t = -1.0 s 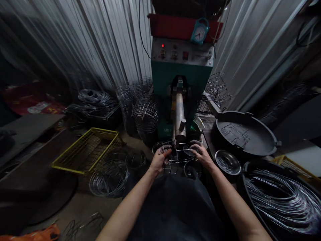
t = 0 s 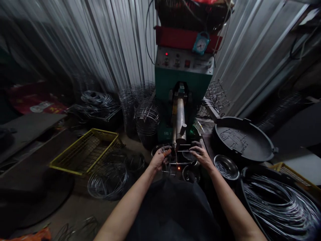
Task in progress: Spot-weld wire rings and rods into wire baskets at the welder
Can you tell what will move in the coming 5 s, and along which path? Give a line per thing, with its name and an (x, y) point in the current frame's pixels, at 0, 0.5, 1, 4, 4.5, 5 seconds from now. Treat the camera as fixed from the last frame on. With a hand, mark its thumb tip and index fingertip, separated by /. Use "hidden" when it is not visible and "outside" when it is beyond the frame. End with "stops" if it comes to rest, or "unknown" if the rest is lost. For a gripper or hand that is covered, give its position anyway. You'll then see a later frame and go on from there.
wire basket frame: (177, 158) (172, 190) (174, 201) (173, 156) (175, 160) (171, 179)
left hand: (172, 151)/(171, 149) (164, 190)/(165, 180) (152, 194)/(156, 182) (173, 156)/(169, 154) (173, 154)/(171, 153) (154, 178)/(155, 175)
right hand: (192, 151)/(191, 150) (200, 181)/(196, 176) (222, 199)/(212, 196) (179, 138)/(183, 140) unknown

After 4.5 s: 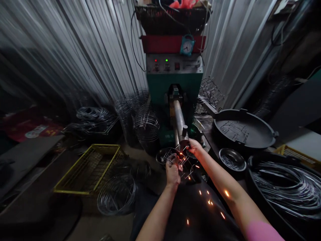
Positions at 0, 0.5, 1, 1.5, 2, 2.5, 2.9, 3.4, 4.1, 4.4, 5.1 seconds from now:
wire basket frame: (181, 161) (181, 181) (187, 201) (189, 212) (185, 214) (183, 203) (182, 191) (182, 172) (182, 159) stops
left hand: (178, 156)/(175, 155) (164, 183)/(164, 179) (158, 199)/(170, 196) (189, 238)/(183, 215) (182, 230)/(177, 215) (181, 216)/(176, 207) (183, 199)/(177, 188) (182, 177)/(178, 175) (182, 162)/(179, 161) stops

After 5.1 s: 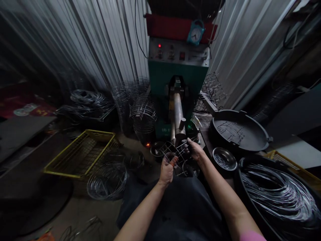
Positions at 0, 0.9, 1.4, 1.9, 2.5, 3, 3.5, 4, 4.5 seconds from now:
wire basket frame: (176, 155) (174, 154) (175, 153) (175, 153) (171, 190) (168, 193) (171, 192) (174, 204) (167, 210)
left hand: (177, 157)/(173, 155) (173, 151)/(169, 150) (172, 148)/(169, 148) (172, 149)/(170, 149) (147, 191)/(150, 185) (146, 186)/(146, 189) (146, 185)/(150, 181) (166, 169)/(169, 158) (161, 167)/(163, 161)
right hand: (187, 137)/(184, 141) (181, 136)/(184, 138) (180, 135)/(183, 138) (181, 136)/(182, 138) (203, 177)/(201, 165) (203, 171)/(197, 167) (203, 177)/(199, 174) (191, 173)/(186, 165) (181, 170)/(180, 167)

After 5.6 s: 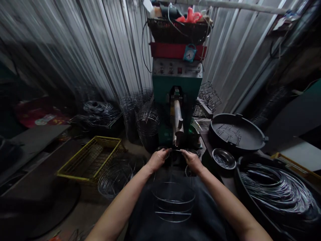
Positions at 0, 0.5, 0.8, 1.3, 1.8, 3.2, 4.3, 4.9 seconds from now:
wire basket frame: (174, 187) (176, 181) (176, 181) (176, 180) (176, 182) (175, 192) (170, 185) (172, 178)
right hand: (183, 155)/(179, 151) (182, 149)/(179, 149) (182, 149)/(179, 149) (181, 149)/(179, 149) (182, 148)/(180, 149) (191, 160)/(189, 164) unknown

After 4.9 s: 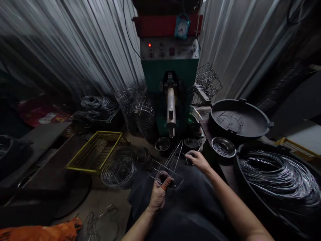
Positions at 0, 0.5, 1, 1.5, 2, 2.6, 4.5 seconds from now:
wire basket frame: (168, 169) (161, 171) (162, 160) (163, 154) (162, 152) (161, 152) (165, 168)
small metal wire piece: (185, 155) (174, 155) (173, 146) (174, 138) (174, 138) hidden hidden
left hand: (170, 178)/(166, 175) (163, 181)/(160, 176) (162, 168)/(160, 165) (164, 158)/(161, 156) (164, 155)/(161, 153) (163, 153)/(160, 151) (162, 169)/(162, 167)
right hand: (187, 154)/(187, 157) (175, 154)/(177, 159) (175, 146)/(176, 151) (176, 139)/(177, 142) (175, 142)/(174, 144) (171, 155)/(170, 157) (217, 146)/(217, 147)

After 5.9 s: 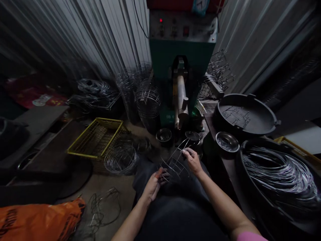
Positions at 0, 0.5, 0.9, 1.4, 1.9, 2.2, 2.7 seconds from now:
wire basket frame: (175, 163) (180, 168) (174, 160) (172, 150) stops
small metal wire piece: (181, 150) (185, 154) (182, 147) (181, 138) (183, 133) stops
left hand: (161, 169)/(164, 170) (183, 162)/(178, 156) (181, 153)/(177, 151) (180, 143)/(176, 141) (181, 137)/(178, 135) (181, 136)/(178, 133) (182, 136)/(180, 130)
right hand: (183, 151)/(183, 154) (187, 154)/(186, 158) (185, 147)/(183, 151) (184, 138)/(182, 141) (184, 132)/(183, 135) stops

